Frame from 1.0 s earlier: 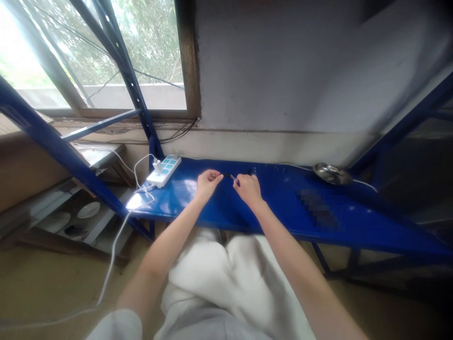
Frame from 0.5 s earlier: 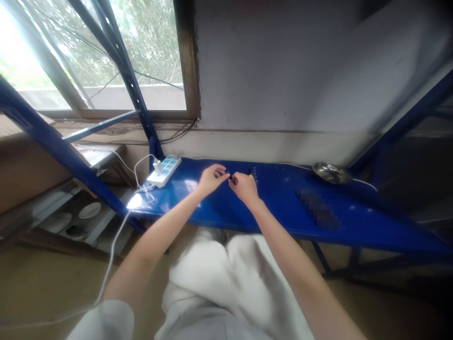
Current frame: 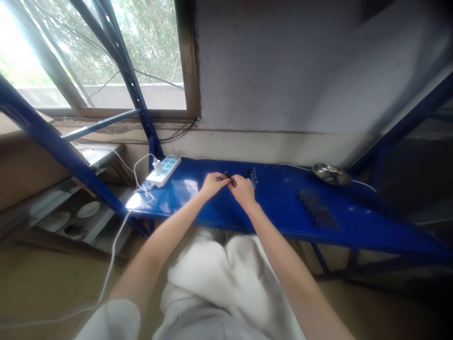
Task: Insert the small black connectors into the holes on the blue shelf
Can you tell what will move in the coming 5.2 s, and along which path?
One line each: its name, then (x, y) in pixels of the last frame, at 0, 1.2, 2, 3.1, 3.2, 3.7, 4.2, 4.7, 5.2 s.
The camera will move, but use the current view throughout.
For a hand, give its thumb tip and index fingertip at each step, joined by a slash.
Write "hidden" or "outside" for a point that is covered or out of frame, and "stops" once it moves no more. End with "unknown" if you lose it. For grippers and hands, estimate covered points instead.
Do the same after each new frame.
small black connector cap: (228, 178) (206, 179) stops
small black connector cap: hidden hidden (240, 184) (238, 185) (235, 184) (227, 185) (226, 185) (228, 186) (233, 188)
small translucent tube insert: (230, 179) hidden (207, 182) stops
small translucent tube insert: hidden hidden (255, 189) (255, 188) (255, 188) (256, 189) (235, 185) (235, 187) (235, 190)
left hand: (230, 180)/(228, 181) (208, 182)/(206, 184) (238, 191)/(241, 182) (238, 186)/(238, 185) (235, 185)/(235, 184) (227, 186)/(227, 184) (225, 186)/(225, 184) (225, 186)/(226, 183) (231, 189)/(234, 185)
right hand: (230, 181)/(231, 184) (247, 184)/(243, 180) (256, 191)/(258, 189) (254, 189)/(255, 189) (254, 189)/(255, 189) (254, 189)/(254, 190) (237, 186)/(236, 188) (237, 189)/(236, 191) (236, 190)/(236, 192)

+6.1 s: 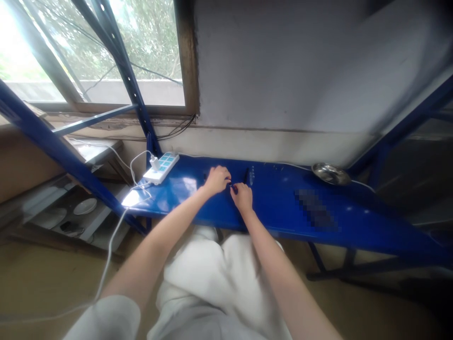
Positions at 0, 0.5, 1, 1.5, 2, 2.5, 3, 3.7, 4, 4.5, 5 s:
small black connector cap: (229, 181) (211, 175) stops
small black connector cap: hidden hidden hidden hidden hidden hidden (240, 180) (220, 184) stops
small translucent tube insert: hidden hidden hidden hidden hidden hidden hidden hidden (246, 186) (232, 181) (230, 183)
left hand: (229, 180)/(229, 181) (213, 174)/(213, 173) (210, 174)/(210, 174) (209, 174)/(209, 174) (217, 161)/(219, 159) (237, 186)/(247, 173) (239, 182)/(241, 181) (222, 185)/(222, 183) (221, 185)/(221, 184) (220, 183)/(220, 183) (218, 182)/(219, 180)
right hand: (234, 188)/(233, 188) (234, 188)/(232, 189) (234, 187)/(232, 189) (234, 187)/(233, 189) (235, 187)/(233, 189) (253, 186)/(252, 185) (247, 190)/(247, 185) (244, 188)/(247, 183) (245, 186)/(245, 184) (239, 185)/(236, 184) (237, 186)/(234, 185)

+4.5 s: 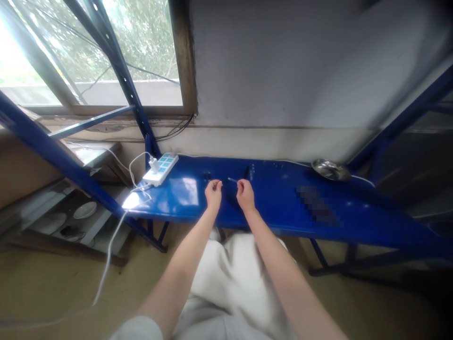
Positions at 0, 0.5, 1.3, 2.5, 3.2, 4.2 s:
small black connector cap: (219, 182) (222, 183) (231, 188) (215, 175) stops
small translucent tube insert: (232, 180) (231, 182) hidden (214, 180) stops
left hand: (220, 182)/(220, 182) (218, 182)/(219, 180) (232, 189)/(233, 188) (216, 174)/(215, 175) (215, 174)/(214, 174) (244, 179)/(250, 167)
right hand: (240, 184)/(237, 183) (238, 185)/(234, 184) (244, 183)/(241, 181) (243, 183)/(241, 181) (243, 183)/(241, 181) (253, 183)/(251, 181)

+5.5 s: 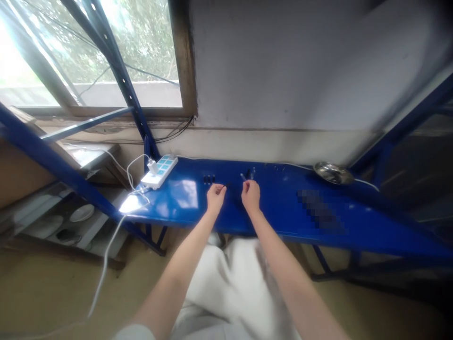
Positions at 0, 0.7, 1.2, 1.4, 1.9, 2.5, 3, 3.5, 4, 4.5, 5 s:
small black connector cap: (224, 188) (227, 187) (231, 190) (234, 187) (221, 177) stops
small translucent tube insert: (243, 177) (236, 186) (229, 184) (226, 183) (220, 182) (218, 183) (218, 183) (218, 183) (218, 183) (218, 183) hidden
left hand: (224, 188)/(223, 188) (225, 189)/(225, 185) (230, 191)/(230, 190) (234, 187)/(235, 186) (221, 177)/(221, 176) (219, 177)/(219, 176) (225, 169)/(224, 168) (245, 183)/(249, 169) (246, 180)/(247, 176) (235, 192)/(234, 193) (230, 191)/(229, 192)
right hand: (245, 184)/(243, 184) (242, 185)/(238, 186) (241, 186)/(238, 184) (243, 186)/(240, 183) (244, 186)/(241, 183) (244, 186)/(241, 183) (247, 185)/(244, 183) (255, 184)/(253, 182) (256, 187)/(253, 183) (245, 185)/(248, 180) (246, 182)/(245, 181)

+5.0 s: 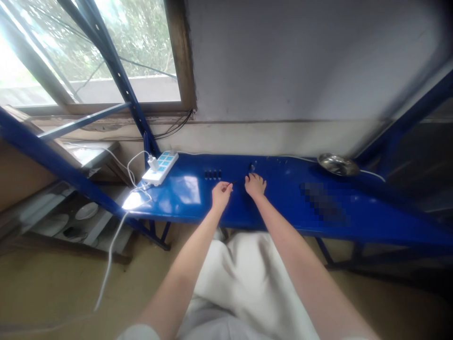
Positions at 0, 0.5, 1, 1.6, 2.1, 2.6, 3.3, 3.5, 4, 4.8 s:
small black connector cap: (230, 185) (228, 183) (227, 181) (230, 181) (230, 182) (232, 183) (232, 185) (232, 182) (226, 175) (226, 174)
small translucent tube insert: (251, 174) (238, 179) (236, 179) (235, 180) hidden hidden hidden hidden (226, 179) (226, 179)
right hand: (248, 177)/(247, 175) (246, 181)/(242, 180) (244, 183)/(240, 182) (240, 185)/(235, 179) (238, 184)/(233, 179) (238, 185)/(234, 179) (235, 187)/(233, 185) (235, 184)/(234, 184) (226, 178)/(226, 180) (247, 173)/(248, 175)

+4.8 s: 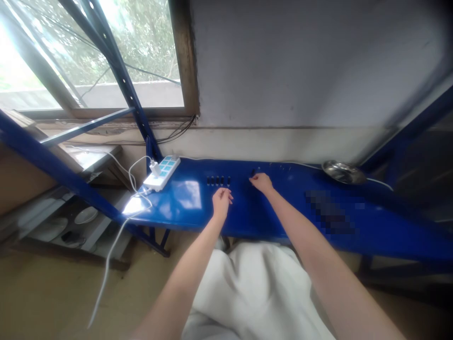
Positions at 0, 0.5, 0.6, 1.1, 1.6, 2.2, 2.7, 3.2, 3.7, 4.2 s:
small black connector cap: (253, 173) (252, 172) (253, 172) (242, 184) (240, 193) (237, 191) (237, 191) (239, 192) (242, 192) (242, 177)
small translucent tube insert: (259, 170) hidden hidden hidden hidden (244, 188) (244, 188) hidden hidden hidden
left hand: (227, 191)/(231, 194) (229, 191)/(233, 194) (230, 191)/(233, 194) (236, 195)/(239, 182) (237, 196)/(240, 194) (234, 191)/(234, 189) (234, 192)/(235, 189) (237, 194)/(237, 191) (238, 194)/(237, 192) (229, 190)/(232, 192)
right hand: (249, 180)/(250, 181) (250, 175)/(255, 173) (250, 175)/(253, 174) (245, 184)/(243, 183) (244, 192)/(240, 190) (248, 189)/(244, 188) (252, 190)/(247, 186) (251, 191)/(246, 185) (244, 192)/(243, 189) (240, 182)/(241, 183)

